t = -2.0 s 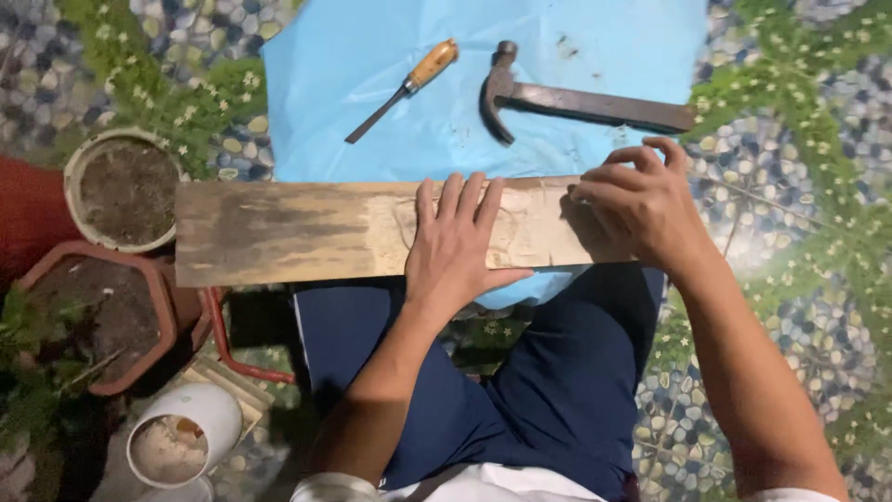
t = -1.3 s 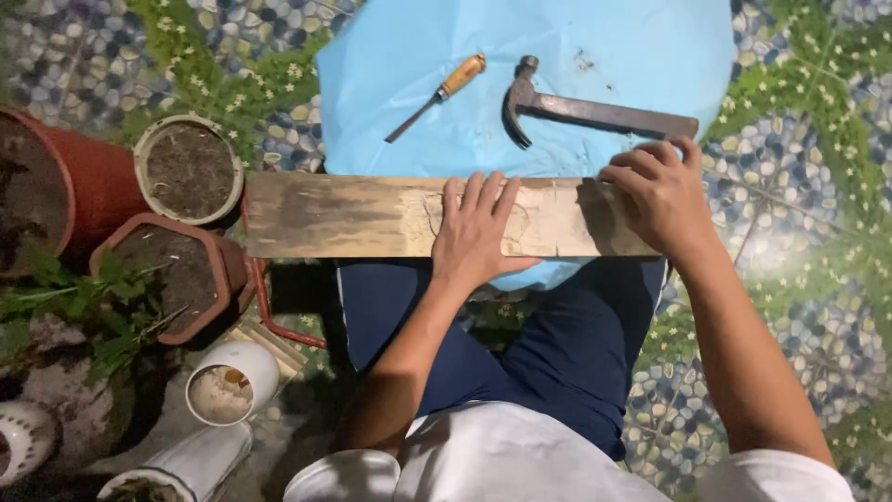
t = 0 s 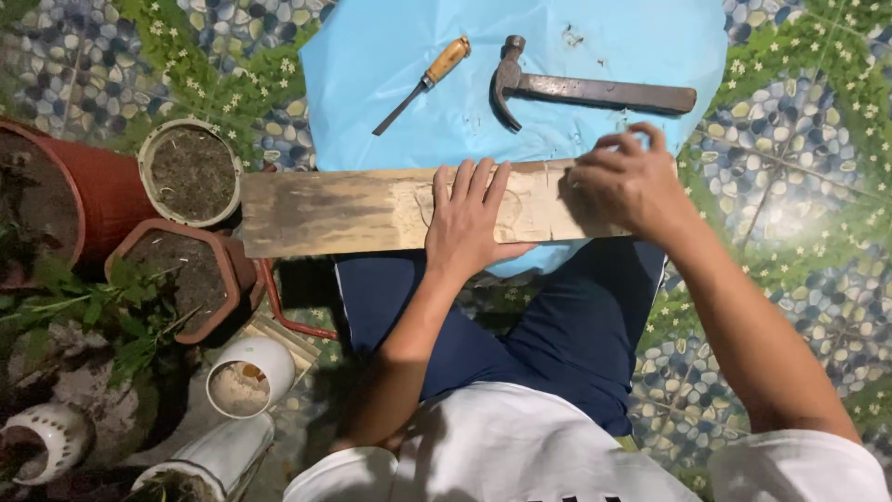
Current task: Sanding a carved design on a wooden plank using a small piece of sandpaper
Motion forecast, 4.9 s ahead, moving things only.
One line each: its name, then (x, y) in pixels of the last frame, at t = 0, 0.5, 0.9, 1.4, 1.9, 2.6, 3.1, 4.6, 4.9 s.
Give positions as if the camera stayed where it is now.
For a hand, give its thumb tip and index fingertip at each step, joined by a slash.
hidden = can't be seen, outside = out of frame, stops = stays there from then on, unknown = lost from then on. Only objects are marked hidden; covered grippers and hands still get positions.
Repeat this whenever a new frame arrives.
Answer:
small piece of sandpaper: (576, 184) (569, 187) (591, 166) (574, 180) (569, 178) (597, 160) hidden hidden hidden
right hand: (582, 176)/(577, 170) (577, 176)/(571, 173) (590, 169)/(583, 163) (585, 175)/(577, 170) (578, 172)/(571, 169) (602, 165)/(590, 158) (601, 166)/(593, 160) (589, 175)/(580, 173) (587, 175)/(576, 176)

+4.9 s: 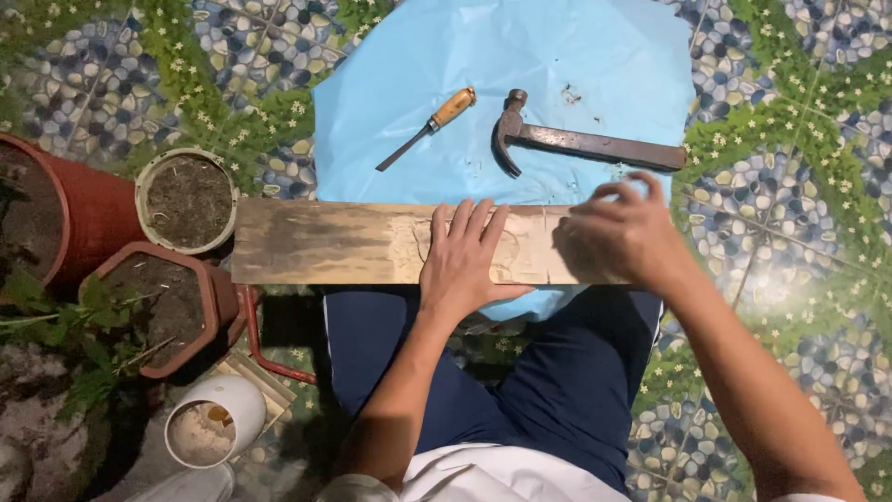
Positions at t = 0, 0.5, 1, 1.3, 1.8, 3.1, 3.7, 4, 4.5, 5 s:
small piece of sandpaper: hidden hidden (592, 209) (596, 209) hidden (568, 228) stops
right hand: (584, 222)/(573, 222) (595, 215)/(582, 212) (591, 212)/(583, 209) (595, 213)/(585, 208) (589, 216)/(579, 211) (575, 234)/(571, 220) (587, 222)/(575, 219) (588, 214)/(577, 210) (576, 223)/(566, 219) (581, 221)/(573, 218)

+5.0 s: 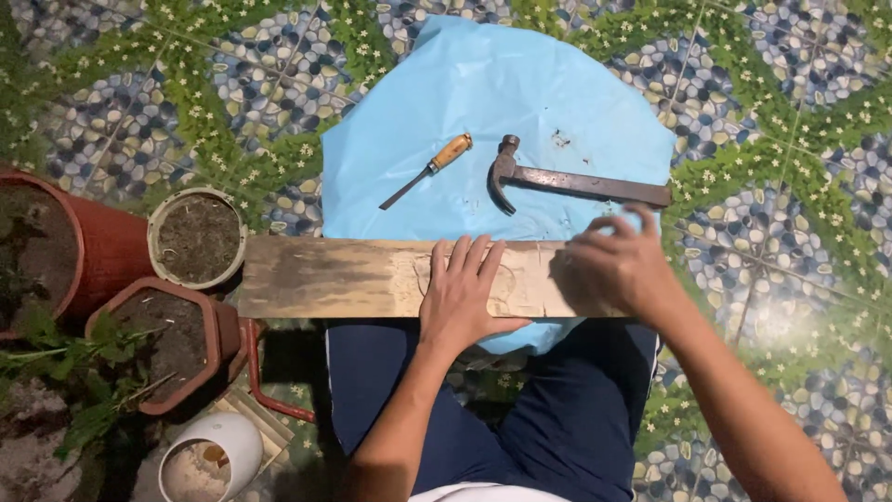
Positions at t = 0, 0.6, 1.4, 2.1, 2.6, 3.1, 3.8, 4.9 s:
small piece of sandpaper: (563, 264) (566, 263) (569, 261) (564, 260) (561, 260) (562, 264) (588, 247) (594, 240)
right hand: (575, 257)/(567, 255) (576, 258)/(566, 254) (571, 259)/(560, 255) (579, 252)/(569, 245) (572, 256)/(562, 251) (573, 255)/(565, 251) (584, 251)/(580, 242) (587, 245)/(584, 239)

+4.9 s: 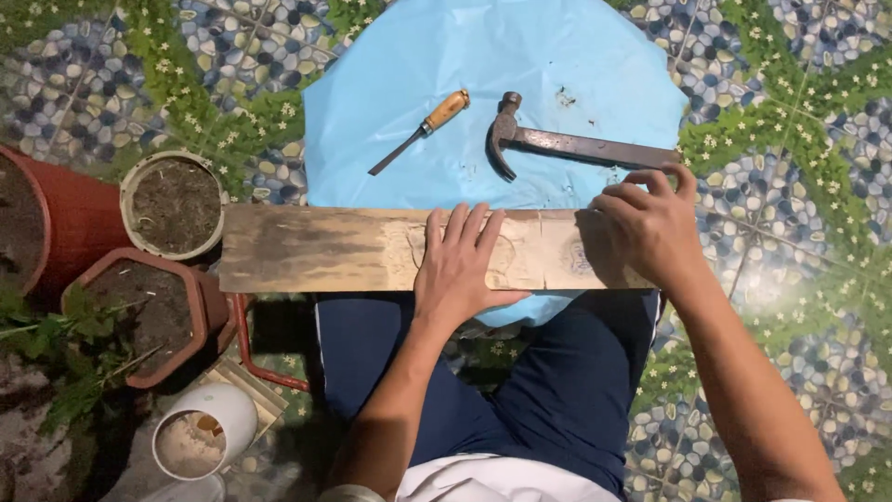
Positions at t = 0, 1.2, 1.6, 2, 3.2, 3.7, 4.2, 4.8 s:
small piece of sandpaper: (601, 212) (568, 240) (596, 217) (570, 244) hidden hidden (565, 243) (569, 239)
right hand: (593, 217)/(590, 211) (572, 227)/(567, 225) (600, 214)/(595, 211) (571, 238)/(567, 233) (583, 222)/(579, 219) (586, 225)/(578, 224) (576, 231)/(567, 230) (577, 232)/(570, 227)

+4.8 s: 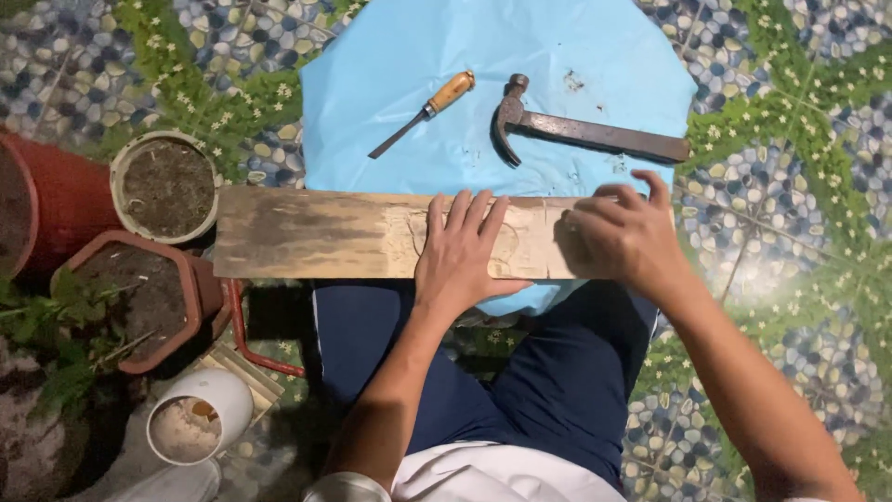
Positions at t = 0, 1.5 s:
small piece of sandpaper: (574, 226) (680, 330)
right hand: (583, 219)/(577, 214) (682, 317)/(688, 300)

